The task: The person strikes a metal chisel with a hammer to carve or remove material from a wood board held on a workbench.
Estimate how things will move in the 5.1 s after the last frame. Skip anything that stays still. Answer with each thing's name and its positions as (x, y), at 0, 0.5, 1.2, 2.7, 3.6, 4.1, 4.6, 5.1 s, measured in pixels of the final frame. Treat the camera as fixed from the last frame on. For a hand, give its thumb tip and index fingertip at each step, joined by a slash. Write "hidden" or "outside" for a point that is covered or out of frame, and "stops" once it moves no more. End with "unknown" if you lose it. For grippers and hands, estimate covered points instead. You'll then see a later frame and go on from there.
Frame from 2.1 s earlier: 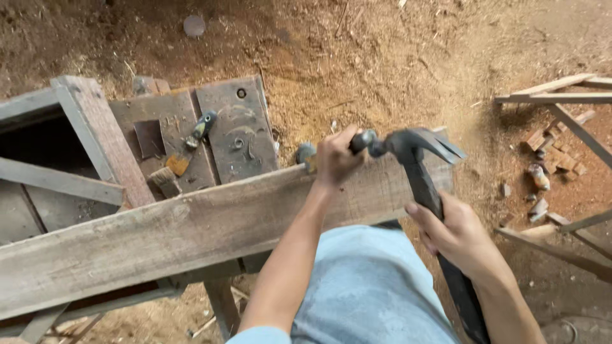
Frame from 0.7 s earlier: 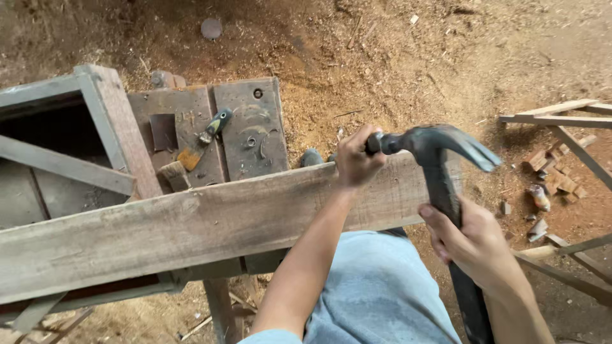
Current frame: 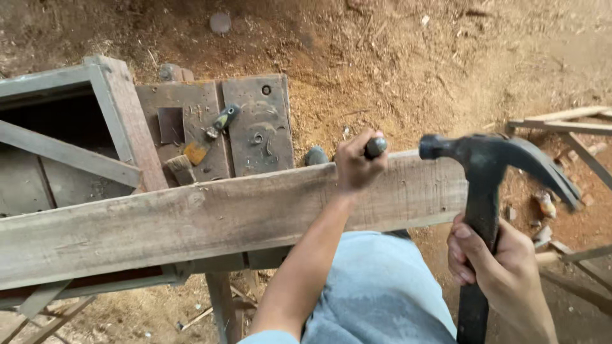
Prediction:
black claw hammer: (482, 205) (467, 202) (421, 197) (454, 196) (428, 192) (457, 192) (442, 209) (422, 196)
black-handled chisel: (371, 149) (368, 150) (350, 149) (369, 151) (364, 148) (365, 148) (343, 149) (314, 149)
left hand: (379, 137)/(378, 143) (381, 145)/(378, 152) (371, 141)/(365, 149) (378, 142)/(381, 145) (374, 142)/(375, 147) (372, 135)/(375, 136) (355, 141)/(353, 150) (324, 143)/(324, 149)
right hand: (466, 232)/(458, 235) (440, 216)/(440, 222) (410, 218)/(428, 232) (439, 216)/(439, 233) (416, 212)/(428, 230) (430, 204)/(429, 220) (432, 230)/(432, 243) (412, 219)/(415, 228)

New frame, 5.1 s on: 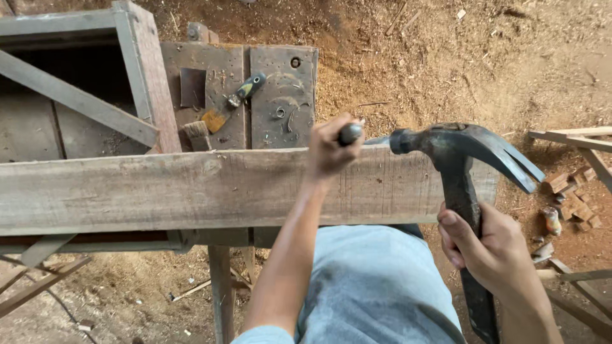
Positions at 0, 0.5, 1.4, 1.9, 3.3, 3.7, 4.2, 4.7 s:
black claw hammer: (461, 196) (445, 180) (423, 178) (434, 160) (431, 176) (439, 170) (428, 175) (460, 193)
left hand: (359, 130)/(358, 137) (358, 137)/(355, 142) (353, 128)/(353, 138) (347, 134)/(350, 124) (343, 133)/(346, 138) (352, 132)/(353, 139) stops
right hand: (448, 218)/(447, 228) (421, 197)/(421, 207) (414, 202)/(431, 215) (425, 188)/(427, 197) (411, 196)/(421, 208) (421, 188)/(430, 204) (412, 197)/(430, 210) (427, 206)/(429, 214)

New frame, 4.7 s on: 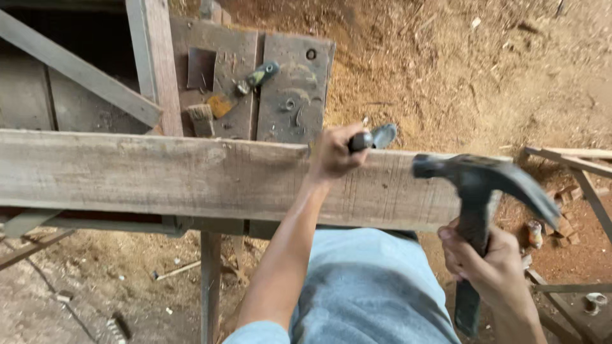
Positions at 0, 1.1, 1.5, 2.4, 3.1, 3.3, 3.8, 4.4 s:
black claw hammer: (474, 219) (497, 208) (503, 205) (429, 196) (465, 207) (480, 208) (465, 216) (438, 217)
black-handled chisel: (356, 143) (372, 147) (361, 143) (362, 143) (366, 154) (362, 150) (363, 155) (354, 147)
left hand: (368, 143)/(368, 146) (379, 150)/(376, 151) (373, 149)/(371, 156) (370, 140)/(367, 153) (371, 149)/(368, 159) (370, 151)/(364, 159) (372, 152)/(372, 154) (364, 146)/(361, 148)
right hand: (439, 227)/(439, 235) (461, 218)/(459, 223) (468, 217)/(464, 220) (415, 217)/(431, 230) (446, 219)/(443, 219) (450, 226)/(445, 226) (430, 222)/(435, 231) (416, 225)/(421, 234)

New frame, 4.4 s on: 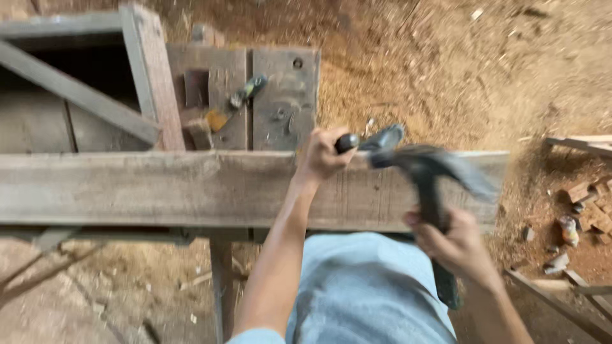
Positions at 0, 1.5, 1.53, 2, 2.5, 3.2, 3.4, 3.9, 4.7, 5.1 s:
black claw hammer: (430, 205) (427, 188) (447, 191) (448, 176) (398, 175) (411, 179) (464, 172) (397, 176) (387, 185) (391, 195)
black-handled chisel: (341, 144) (335, 144) (339, 147) (339, 139) (337, 137) (339, 138) (331, 131) (329, 134) (301, 142) (293, 138)
left hand: (352, 142)/(349, 144) (346, 138)/(343, 139) (347, 138)/(344, 142) (351, 130)/(346, 142) (342, 133)/(344, 140) (347, 133)/(344, 141) (345, 137)/(343, 146) (338, 128)/(340, 138) (312, 136)/(304, 139) (303, 131)/(301, 140)
right hand: (408, 216)/(415, 224) (409, 192)/(413, 201) (420, 191)/(423, 205) (418, 190)/(416, 194) (386, 191)/(395, 203) (399, 193)/(409, 205) (427, 196)/(425, 199) (387, 194)/(399, 203) (370, 200)/(387, 213) (372, 205)/(391, 215)

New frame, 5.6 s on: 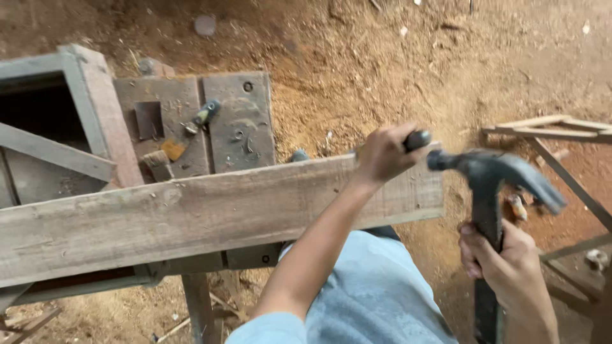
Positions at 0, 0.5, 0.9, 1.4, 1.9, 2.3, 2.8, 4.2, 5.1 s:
black claw hammer: (487, 215) (521, 197) (496, 196) (512, 198) (508, 190) (543, 200) (531, 206) (532, 200) (537, 191)
black-handled chisel: (410, 142) (423, 146) (416, 146) (413, 144) (412, 148) (408, 154) (409, 148) stops
left hand: (423, 143)/(421, 144) (436, 145)/(431, 148) (422, 137)/(420, 144) (418, 135)/(414, 146) (419, 139)/(413, 149) (415, 142)/(415, 147) (418, 141)/(415, 147) stops
right hand: (466, 230)/(465, 237) (497, 217)/(494, 221) (477, 206)/(476, 217) (479, 210)/(477, 214) (472, 202)/(472, 214) (499, 217)/(495, 223) (492, 223)/(482, 214) (490, 216)/(485, 220) (493, 200)/(490, 214)

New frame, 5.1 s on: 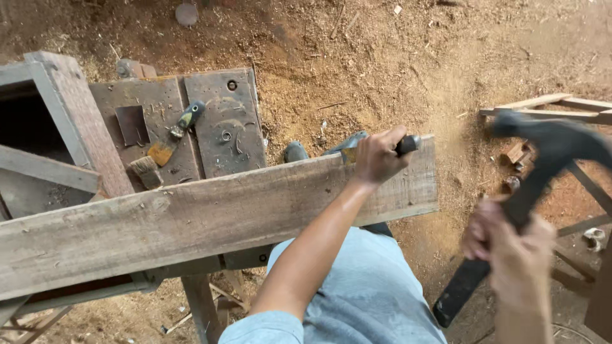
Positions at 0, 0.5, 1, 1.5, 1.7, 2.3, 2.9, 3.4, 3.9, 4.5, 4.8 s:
black claw hammer: (526, 194) (481, 196) (492, 213) (513, 193) (470, 192) (537, 201) (499, 201) (456, 199) (452, 200) (468, 225) (449, 201)
black-handled chisel: (402, 146) (404, 140) (390, 143) (390, 138) (382, 141) (386, 138) (377, 135) (383, 139) (390, 148) (384, 146) (382, 133)
left hand: (411, 136)/(403, 146) (412, 133)/(406, 143) (402, 128)/(395, 133) (397, 131)/(396, 137) (394, 128)/(391, 137) (393, 134)/(392, 141) (388, 132)/(389, 138) (388, 133)/(387, 142) (398, 139)/(397, 146) (398, 141)/(393, 150) (392, 129)/(390, 138)
right hand: (481, 203)/(478, 218) (461, 219)/(465, 235) (464, 220)/(462, 231) (471, 212)/(469, 215) (456, 211)/(458, 220) (486, 213)/(480, 218) (459, 218)/(458, 220) (438, 214)/(439, 228) (431, 220)/(436, 232) (447, 250)/(445, 252) (429, 217)/(431, 230)

